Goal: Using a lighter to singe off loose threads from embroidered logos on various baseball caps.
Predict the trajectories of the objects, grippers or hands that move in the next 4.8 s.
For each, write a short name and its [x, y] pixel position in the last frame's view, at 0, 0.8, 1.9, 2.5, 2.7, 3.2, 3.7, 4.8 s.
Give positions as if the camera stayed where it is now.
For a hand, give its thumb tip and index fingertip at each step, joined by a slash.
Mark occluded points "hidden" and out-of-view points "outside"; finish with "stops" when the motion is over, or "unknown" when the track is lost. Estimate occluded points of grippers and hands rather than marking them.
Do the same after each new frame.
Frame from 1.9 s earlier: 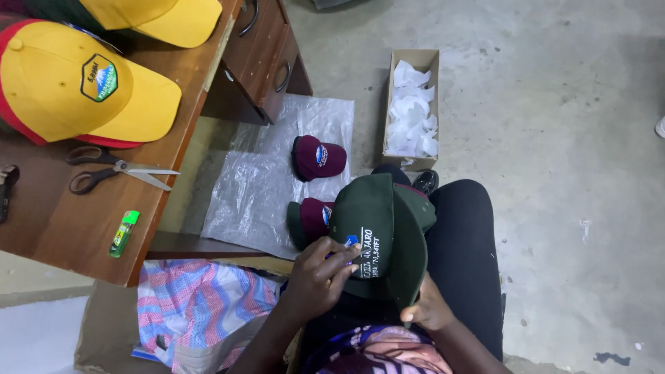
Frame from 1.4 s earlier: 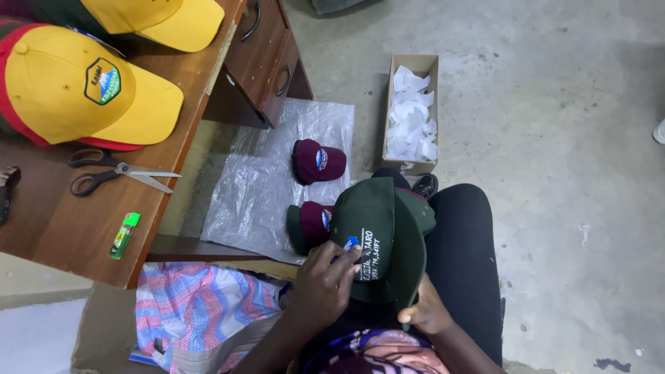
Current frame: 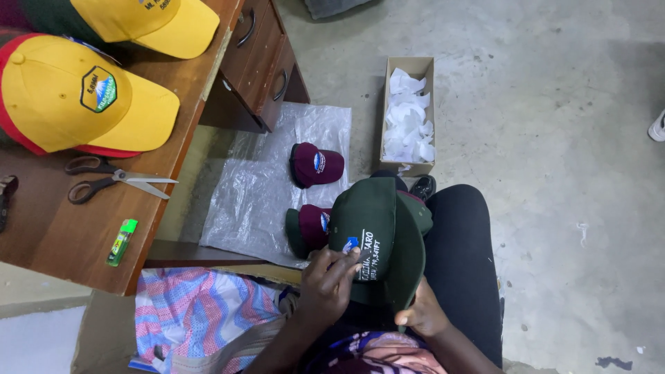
right hand: [399, 323]/[387, 250] [398, 324]/[395, 251] [397, 321]/[390, 248] [397, 320]/[387, 252] [396, 323]/[390, 247] [403, 316]/[390, 249] [403, 310]/[389, 251] [409, 303]/[389, 248]

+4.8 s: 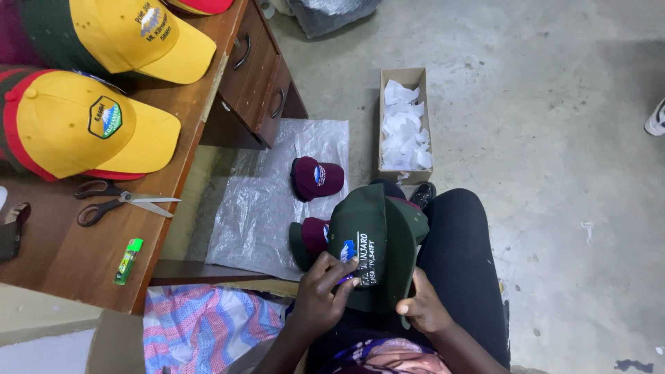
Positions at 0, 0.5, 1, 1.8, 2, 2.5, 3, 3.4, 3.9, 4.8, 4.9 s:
left hand: [354, 282]/[356, 262] [356, 281]/[358, 260] [356, 281]/[359, 262] [361, 280]/[361, 261] [361, 285]/[363, 262] [355, 278]/[358, 260] [354, 277]/[360, 259] [350, 276]/[362, 262] [352, 276]/[361, 262] [349, 269]/[361, 258] [347, 269]/[359, 259]

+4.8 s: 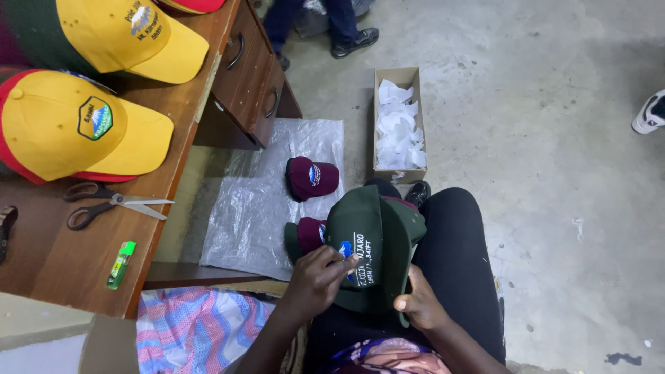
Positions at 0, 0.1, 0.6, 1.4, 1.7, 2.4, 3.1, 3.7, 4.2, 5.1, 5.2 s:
right hand: [398, 304]/[374, 258] [398, 301]/[375, 261] [399, 303]/[378, 260] [402, 297]/[383, 254] [405, 289]/[383, 254] [406, 277]/[381, 250] [406, 274]/[379, 251] [405, 277]/[378, 247] [406, 278]/[378, 249] stops

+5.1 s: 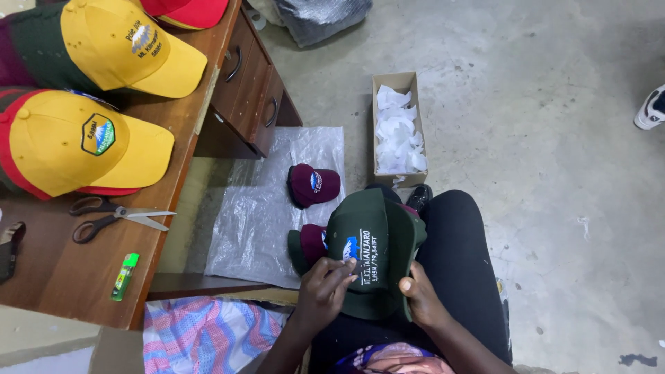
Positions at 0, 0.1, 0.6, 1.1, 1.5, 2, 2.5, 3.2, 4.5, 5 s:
right hand: [402, 283]/[377, 253] [403, 285]/[376, 255] [403, 293]/[380, 254] [400, 291]/[376, 256] [397, 303]/[383, 261] [398, 316]/[380, 264] [400, 318]/[381, 265] [395, 315]/[378, 265] stops

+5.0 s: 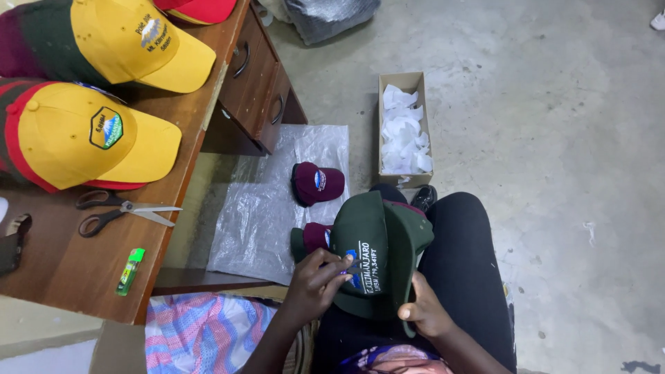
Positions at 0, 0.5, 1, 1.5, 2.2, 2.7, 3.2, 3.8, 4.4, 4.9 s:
purple thread snips: [345, 271] [349, 268] [351, 269] [348, 275] [352, 275] [349, 278] [348, 267] [351, 276] [332, 285] [270, 275]
left hand: [347, 277]/[352, 261] [346, 275]/[352, 265] [344, 276]/[353, 265] [350, 282]/[355, 266] [351, 281]/[358, 268] [356, 283]/[359, 265] [351, 268]/[351, 250] [355, 282]/[355, 265] [362, 288]/[339, 244] [353, 277]/[362, 258]
right hand: [402, 313]/[382, 262] [398, 320]/[379, 261] [398, 317]/[378, 263] [397, 319]/[377, 265] [395, 317]/[374, 267] [396, 315]/[375, 265] [412, 281]/[381, 254] [404, 265]/[384, 242] [404, 270]/[386, 242] [409, 281]/[386, 251]

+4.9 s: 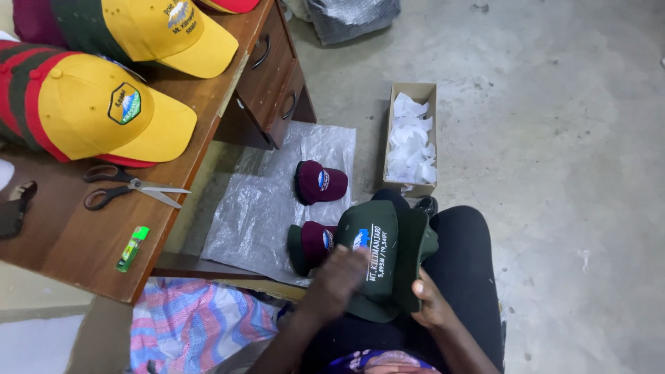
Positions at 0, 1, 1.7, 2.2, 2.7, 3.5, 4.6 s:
dark green embroidered cap: [380, 258] [386, 262] [392, 251] stops
purple thread snips: [283, 267] [153, 231] [112, 240] stops
green lighter: [132, 249] [132, 249] [156, 226] [336, 272] [340, 272] [341, 269] hidden
left hand: [360, 277]/[371, 260] [142, 231]/[174, 243] [172, 246]/[151, 224] [335, 266]/[345, 259] [336, 260]/[345, 272] [339, 258]/[343, 279] [349, 263]/[345, 284]
right hand: [415, 287]/[392, 255] [439, 282]/[415, 267] [424, 316]/[406, 264] [391, 321]/[395, 272] [377, 331]/[379, 294] stops

